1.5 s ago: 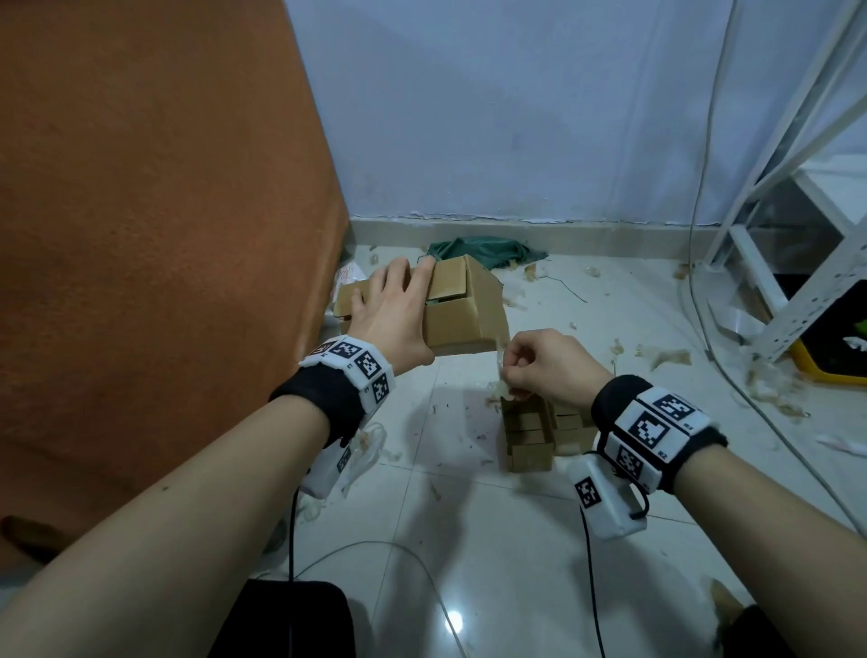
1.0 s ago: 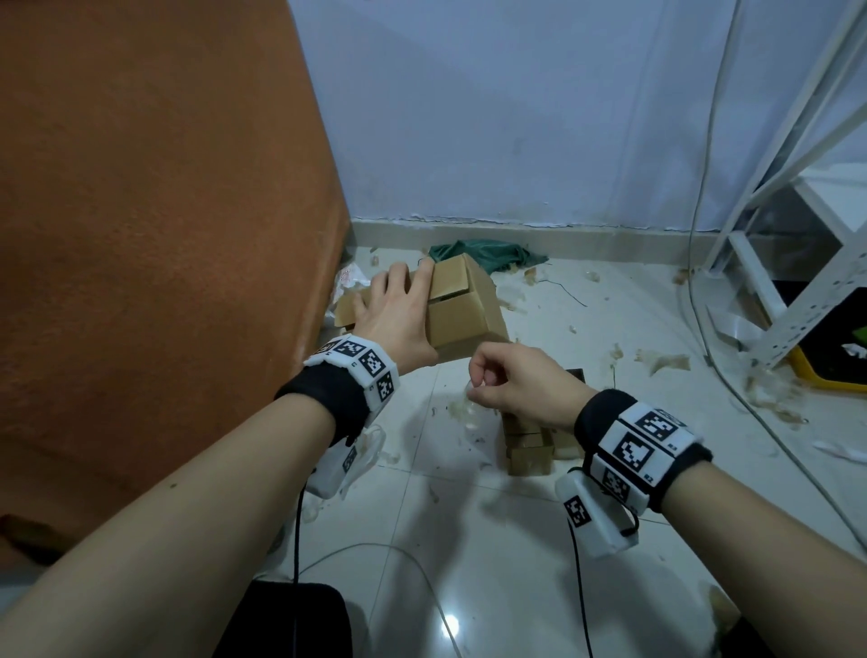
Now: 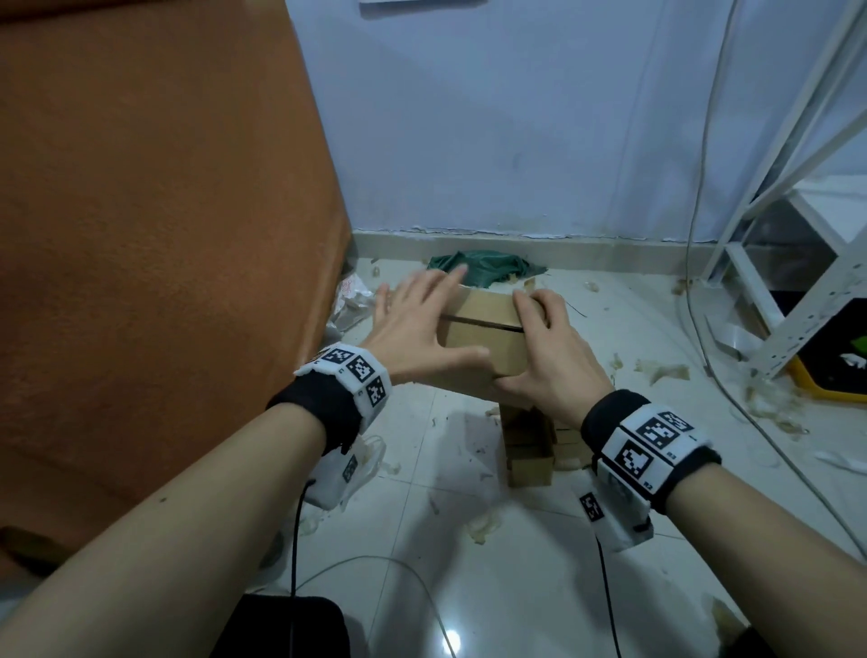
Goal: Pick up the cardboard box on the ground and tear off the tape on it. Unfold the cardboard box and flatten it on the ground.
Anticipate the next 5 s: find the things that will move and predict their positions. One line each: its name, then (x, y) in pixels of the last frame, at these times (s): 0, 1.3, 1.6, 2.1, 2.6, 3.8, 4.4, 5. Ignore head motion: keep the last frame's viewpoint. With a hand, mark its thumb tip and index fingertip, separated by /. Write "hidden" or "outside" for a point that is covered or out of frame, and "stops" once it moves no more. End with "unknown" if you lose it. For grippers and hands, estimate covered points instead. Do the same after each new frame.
wide brown cardboard box: (467, 341) (475, 298) (474, 283) (487, 281) (452, 274) (444, 368) (434, 430) (454, 436)
left hand: (490, 349)/(462, 263) (472, 312)/(441, 310) (440, 311)/(426, 308) (416, 295)/(431, 270) (424, 281)/(419, 274) (382, 373)/(383, 370) (387, 429)/(389, 426) (411, 443)/(394, 431)
right hand: (485, 380)/(514, 292) (529, 300)/(574, 206) (540, 264)/(549, 209) (578, 269)/(564, 240) (496, 345)/(497, 296) (499, 356)/(500, 340) (485, 419)/(488, 415) (488, 442)/(507, 422)

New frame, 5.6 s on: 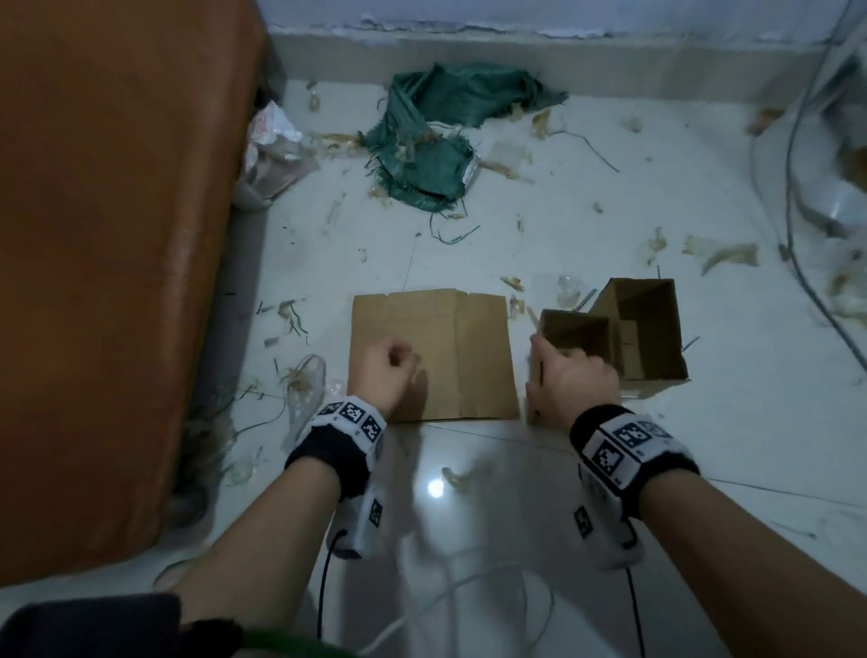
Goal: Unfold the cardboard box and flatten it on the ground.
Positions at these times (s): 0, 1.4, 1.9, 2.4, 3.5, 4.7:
small taped cardboard box: (572, 355) (427, 38) (528, 64) (527, 246) (545, 309) (501, 234)
left hand: (414, 355)/(410, 349) outside outside (538, 236)/outside (468, 393)/(445, 62) (545, 280)/outside
right hand: (539, 381)/(534, 343) (689, 94)/outside (680, 122)/outside (541, 281)/outside (559, 394)/outside (555, 230)/(616, 35)

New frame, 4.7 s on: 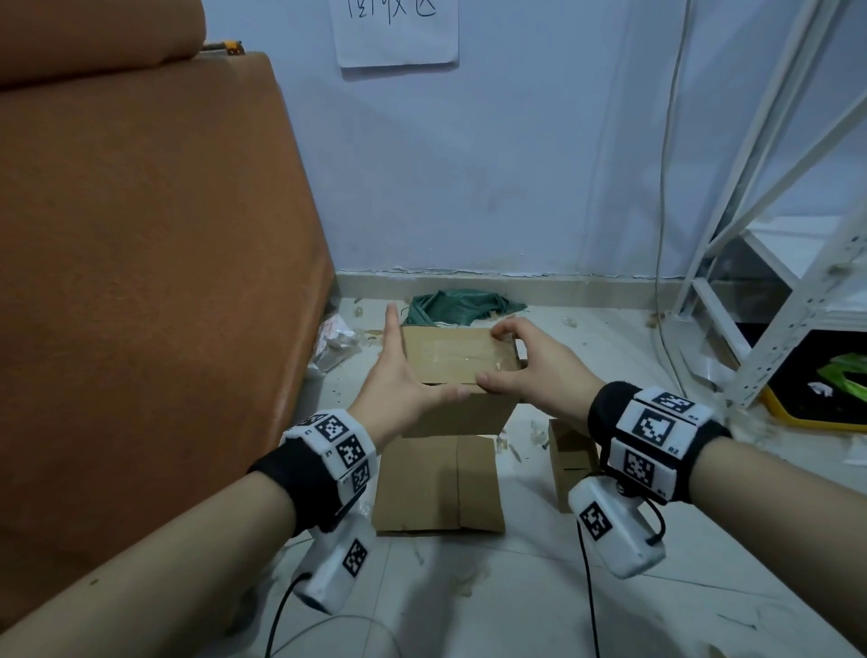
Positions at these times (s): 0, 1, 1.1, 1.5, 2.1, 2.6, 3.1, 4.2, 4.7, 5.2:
small taped cardboard box: (458, 376) (454, 355) (461, 357) (476, 359) (475, 379) (470, 368) (470, 376) (472, 369) (475, 368) (466, 375)
left hand: (473, 389)/(391, 300) (417, 346)/(430, 337) (431, 350)/(444, 339) (451, 354)/(468, 354) (455, 366)/(475, 365) (450, 354)/(473, 354) (454, 362)/(476, 360) (455, 352)/(476, 352) (438, 353)/(460, 349) (434, 350)/(455, 349)
right hand: (475, 376)/(490, 327) (476, 363)/(487, 304) (468, 362)/(490, 302) (449, 368)/(500, 311) (464, 367)/(498, 340) (463, 353)/(487, 327) (471, 364)/(488, 340) (477, 355)/(487, 326) (460, 371)/(493, 319) (464, 374)/(453, 350)

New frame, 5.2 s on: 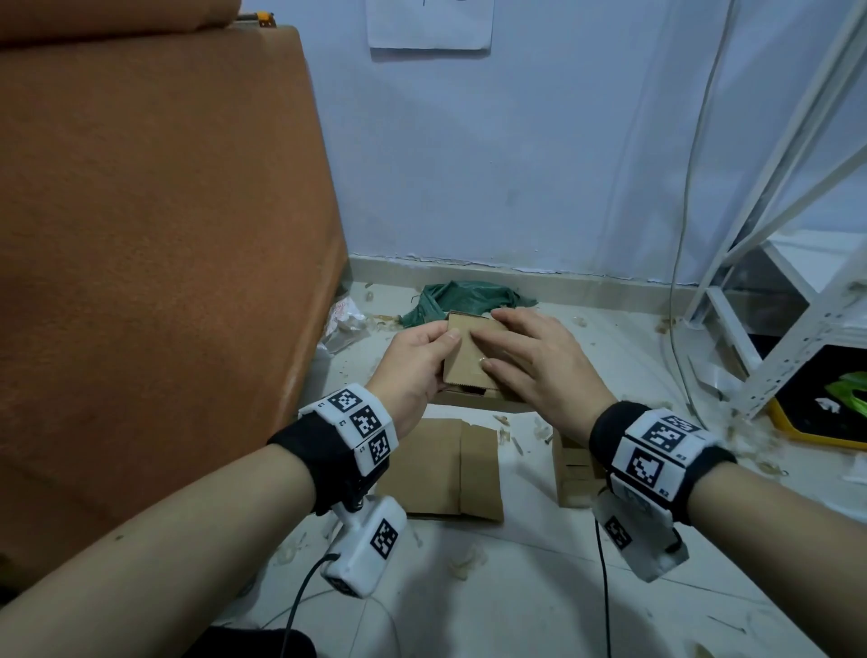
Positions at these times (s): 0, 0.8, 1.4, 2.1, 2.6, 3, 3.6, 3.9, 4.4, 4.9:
small taped cardboard box: (485, 361) (485, 368) (485, 374) (486, 373) (486, 373) (486, 373) (487, 382) (484, 386) (485, 396) (483, 370)
left hand: (456, 334)/(475, 335) (454, 335)/(477, 335) (458, 343)/(481, 343) (459, 341)/(479, 341) (457, 342)/(479, 342) (456, 341)/(479, 338) (458, 345)/(478, 348) (459, 346)/(474, 359) (460, 355)/(480, 364) (455, 342)/(475, 347)
right hand: (485, 360)/(473, 336) (483, 365)/(474, 346) (486, 366)/(479, 351) (485, 363)/(480, 353) (483, 363)/(485, 357) (483, 360)/(483, 349) (481, 367)/(479, 347) (480, 368)/(475, 356) (480, 358)/(492, 364) (486, 348)/(492, 323)

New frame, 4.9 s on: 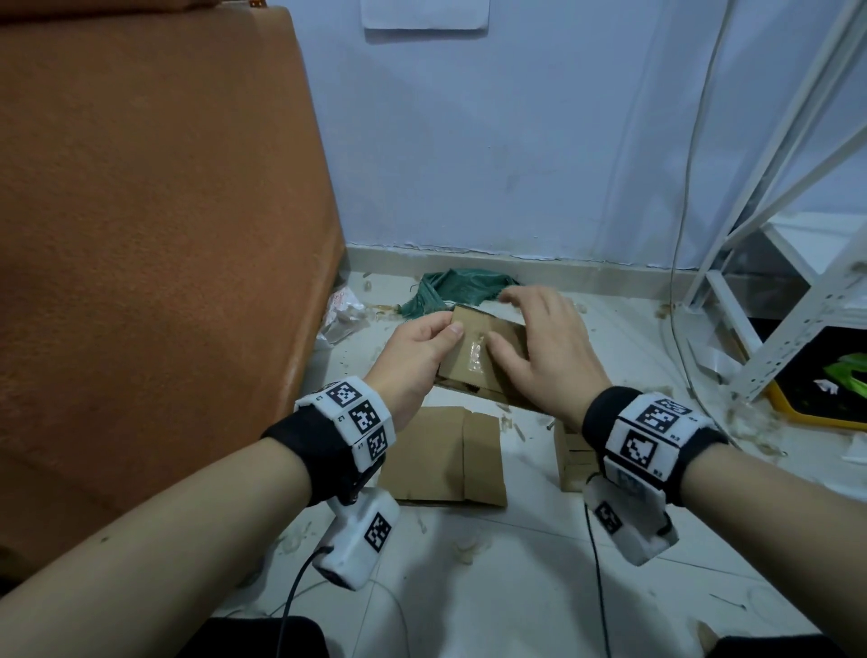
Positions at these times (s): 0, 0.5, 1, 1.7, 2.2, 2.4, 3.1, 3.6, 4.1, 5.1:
right hand: (491, 333)/(496, 307) (484, 332)/(497, 308) (494, 331)/(497, 306) (472, 347)/(496, 309) (473, 341)/(490, 322) (484, 347)/(496, 321) (485, 340)/(499, 309) (487, 348)/(502, 309) (488, 341)/(499, 303) (480, 351)/(497, 308)

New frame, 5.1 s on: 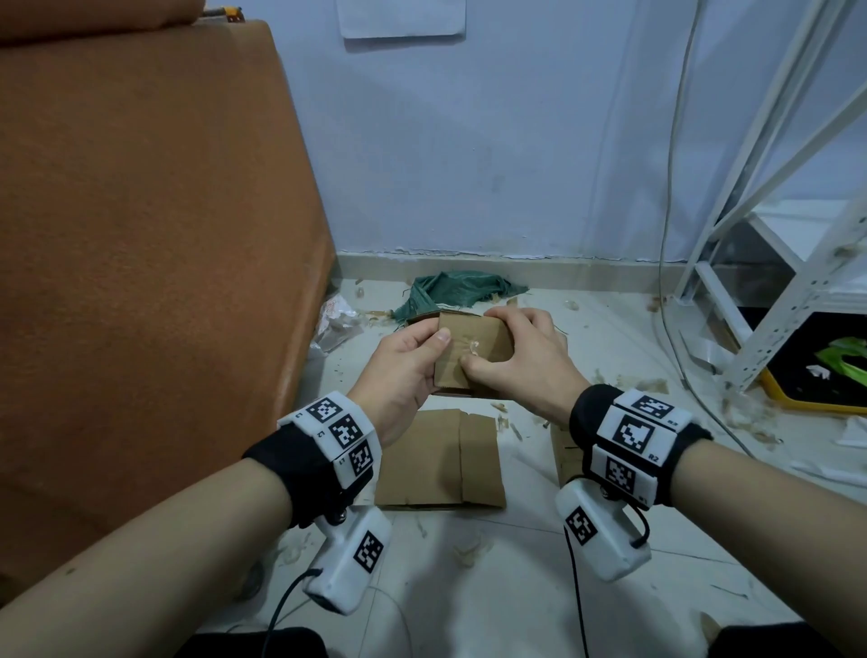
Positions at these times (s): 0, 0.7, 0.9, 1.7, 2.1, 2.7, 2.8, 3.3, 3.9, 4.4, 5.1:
left hand: (445, 334)/(469, 329) (451, 338)/(475, 334) (447, 332)/(469, 328) (439, 330)/(461, 324) (440, 337)/(463, 331) (436, 333)/(461, 328) (442, 334)/(467, 329) (437, 334)/(459, 329) (446, 331)/(469, 327) (433, 324)/(456, 316) (438, 329)/(461, 325)
right hand: (466, 353)/(482, 309) (473, 352)/(486, 312) (475, 352)/(486, 306) (456, 353)/(488, 296) (457, 372)/(496, 311) (450, 352)/(499, 302) (448, 363)/(501, 307) (469, 346)/(495, 306) (459, 336)/(492, 303) (469, 312)/(484, 297) (476, 323)/(493, 302)

